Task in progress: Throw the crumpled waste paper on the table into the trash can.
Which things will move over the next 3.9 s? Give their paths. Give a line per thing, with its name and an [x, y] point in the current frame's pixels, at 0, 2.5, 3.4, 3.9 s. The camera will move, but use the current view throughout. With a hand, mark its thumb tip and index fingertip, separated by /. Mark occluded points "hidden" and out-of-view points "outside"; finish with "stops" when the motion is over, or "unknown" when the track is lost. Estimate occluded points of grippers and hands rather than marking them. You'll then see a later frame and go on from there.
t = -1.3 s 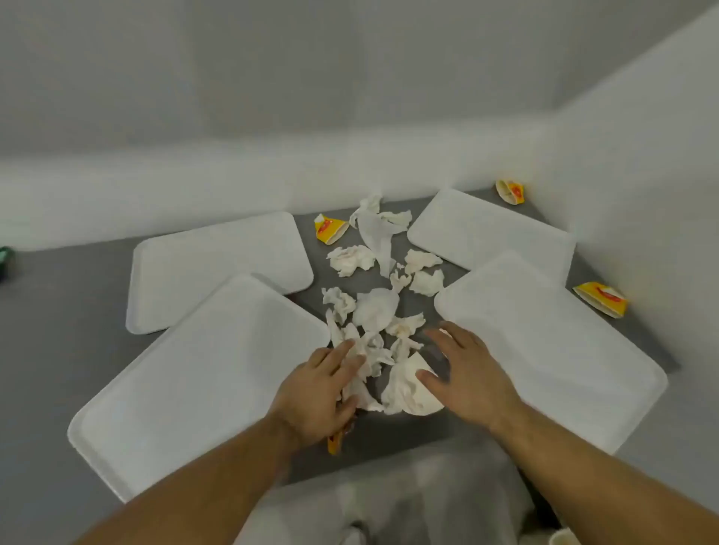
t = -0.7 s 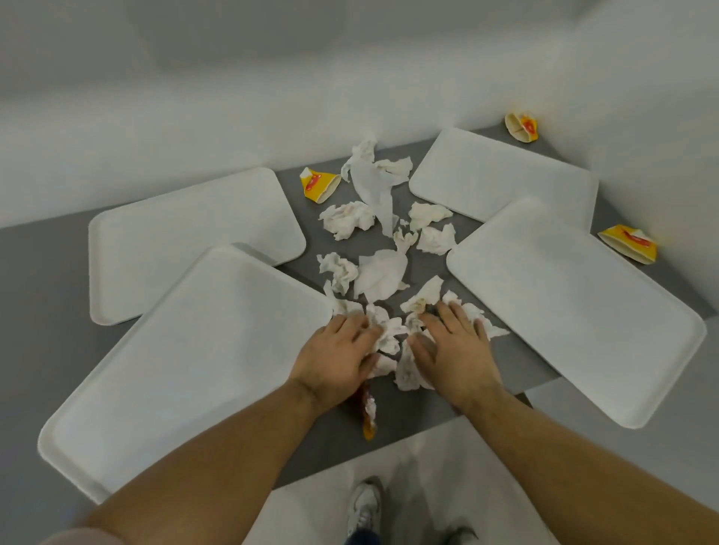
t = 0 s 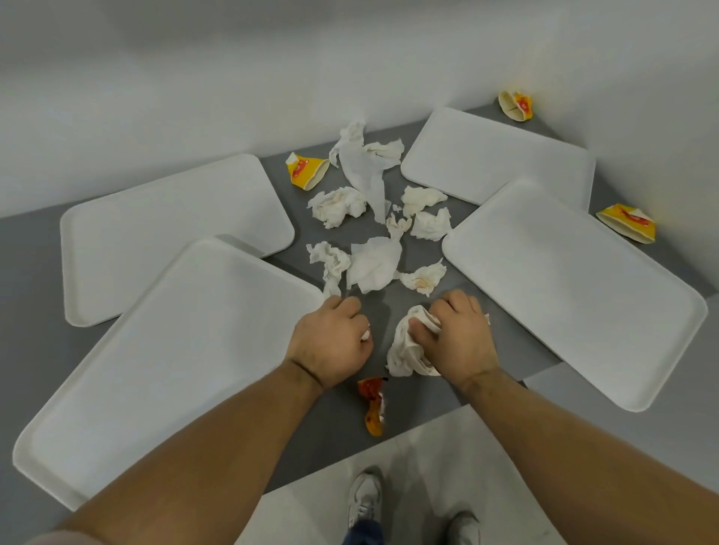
crumpled white paper: [364, 334] [613, 493] hidden hidden
crumpled white paper: [411, 343] [611, 512] hidden hidden
left hand: [367, 336]/[356, 335] [614, 481]/[611, 486] outside [462, 391]/[456, 383]
right hand: [418, 320]/[430, 320] [642, 521]/[632, 517] outside [612, 370]/[595, 380]

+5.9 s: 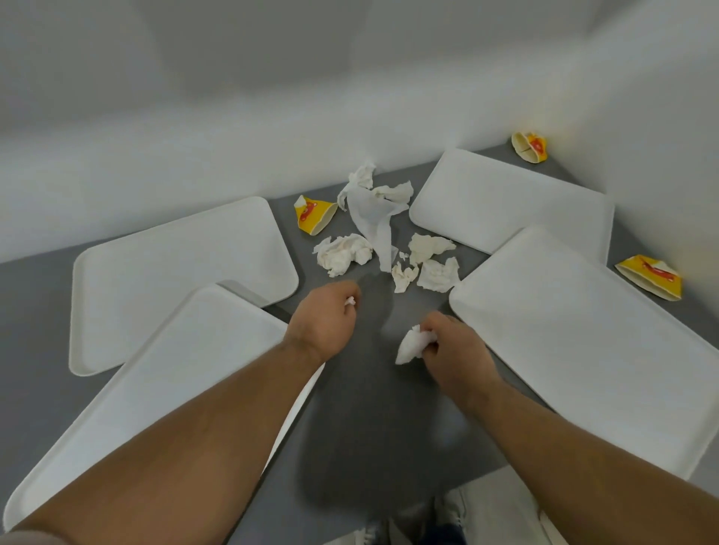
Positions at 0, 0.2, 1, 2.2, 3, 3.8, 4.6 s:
small crumpled white paper: [351, 301] [373, 307] outside hidden hidden hidden hidden
crumpled white tissues: [413, 344] [452, 349] outside outside hidden hidden hidden
crumpled white paper pieces: [430, 265] [430, 265] [430, 265] [430, 265] [430, 265] [430, 265] [415, 261]
left hand: [342, 302]/[355, 308] [378, 309]/[371, 325] outside outside outside [350, 302]/[359, 278] [336, 267]/[346, 250]
right hand: [431, 344]/[422, 335] [468, 351]/[448, 356] outside outside outside [493, 312]/[489, 316] [405, 262]/[410, 247]

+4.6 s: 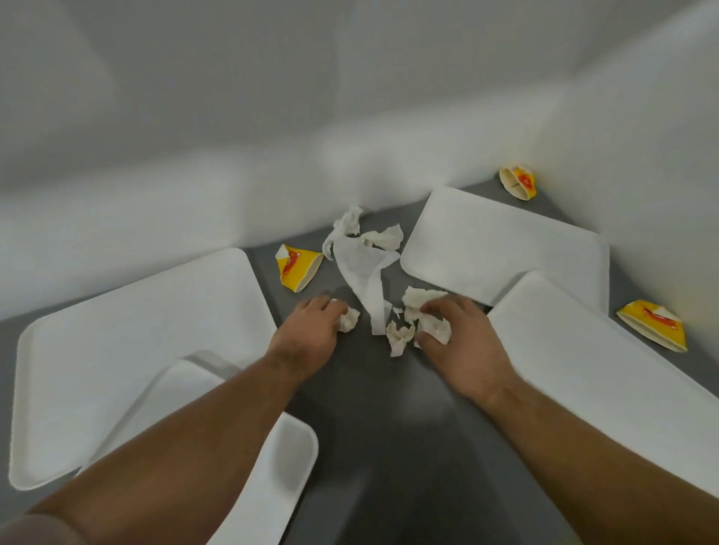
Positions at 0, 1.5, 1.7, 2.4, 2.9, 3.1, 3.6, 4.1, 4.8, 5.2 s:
crumpled white paper wad: [346, 319] [447, 328] [560, 363] outside outside outside hidden hidden hidden hidden
crumpled white paper pieces: [425, 319] [573, 345] [684, 426] outside outside outside hidden hidden hidden hidden
long white tissue: [364, 273] [364, 273] [364, 273] [364, 273] [364, 273] [364, 273] [364, 273] [364, 273] [373, 287] [374, 298]
left hand: [337, 327]/[346, 306] [466, 333]/[472, 329] [606, 372]/[599, 377] outside outside outside outside outside [370, 340]/[380, 281] [378, 325]/[374, 311]
right hand: [419, 331]/[421, 310] [587, 303]/[574, 331] [708, 380]/[694, 379] outside outside outside outside outside [511, 368]/[504, 371] [435, 292]/[429, 295]

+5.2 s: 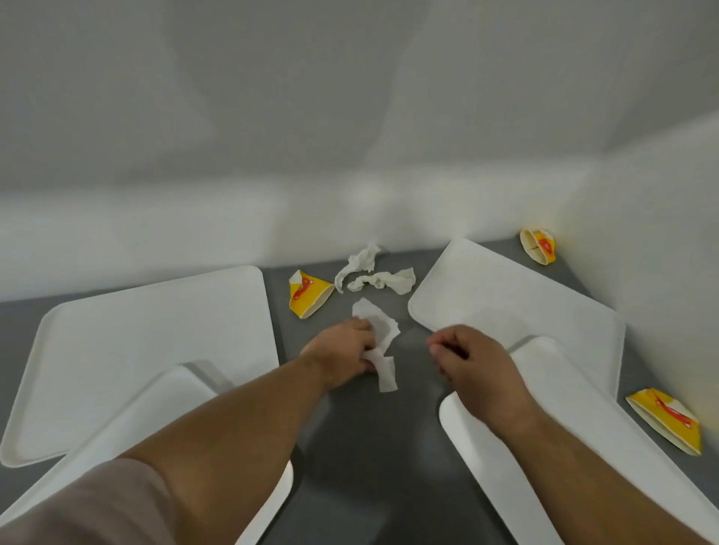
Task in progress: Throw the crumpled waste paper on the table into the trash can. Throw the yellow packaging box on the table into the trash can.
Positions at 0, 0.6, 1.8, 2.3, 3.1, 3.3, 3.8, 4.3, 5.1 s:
long white tissue: [377, 337] [329, 345] [597, 429] outside outside hidden hidden hidden hidden
twisted white paper scraps: [375, 272] [370, 269] outside outside outside hidden hidden hidden hidden
left hand: [375, 366]/[375, 351] [314, 349]/[324, 348] [606, 455]/[616, 440] outside outside outside outside [560, 527]/[569, 519] [335, 318]/[320, 287]
right hand: [434, 346]/[428, 348] [346, 285]/[355, 257] outside outside outside outside outside outside [523, 374]/[521, 383]

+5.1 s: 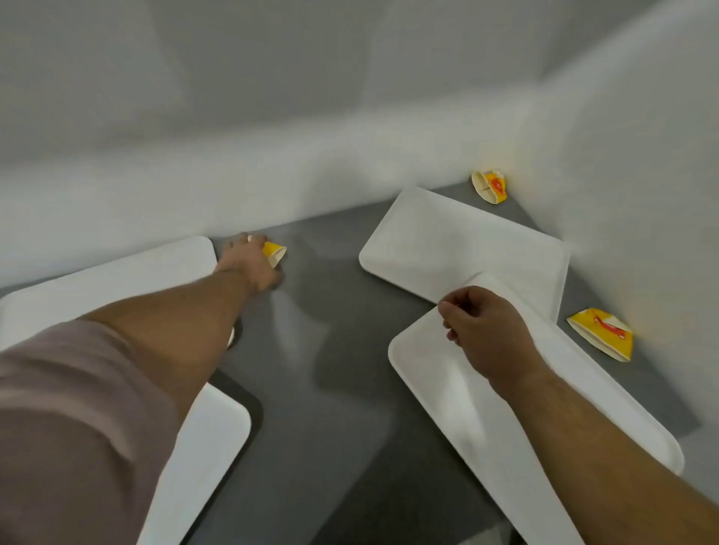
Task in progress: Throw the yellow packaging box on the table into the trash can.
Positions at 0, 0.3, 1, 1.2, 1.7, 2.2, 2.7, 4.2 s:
crushed yellow paper container: [270, 253] [281, 249] [467, 271] [497, 297] [683, 416] outside outside outside
crushed yellow paper container: [602, 334] [602, 334] [588, 325] [577, 321] outside outside outside outside
left hand: [280, 275]/[265, 247] [290, 262]/[281, 254] [468, 278]/[495, 261] [526, 303]/[552, 285] outside outside outside [507, 227]/[504, 206]
right hand: [445, 300]/[443, 308] [465, 295]/[463, 301] [588, 346]/[598, 318] [609, 343]/[609, 329] outside outside outside [578, 317]/[574, 314]

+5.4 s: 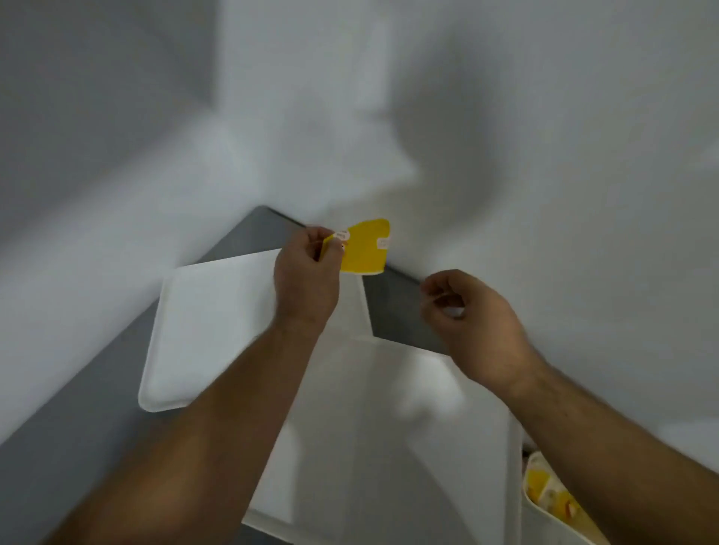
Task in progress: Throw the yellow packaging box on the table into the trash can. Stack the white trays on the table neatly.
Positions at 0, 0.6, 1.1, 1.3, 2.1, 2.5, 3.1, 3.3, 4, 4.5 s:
crushed yellow paper container: [362, 246] [658, 501] [600, 505] [579, 517] [579, 517] hidden hidden hidden hidden hidden
left hand: [338, 238]/[336, 239] [690, 514]/[686, 510] outside [614, 542]/[622, 544] outside outside outside outside outside outside
right hand: [424, 301]/[422, 290] outside [708, 535]/[699, 542] [693, 539]/[682, 527] outside outside outside outside outside outside

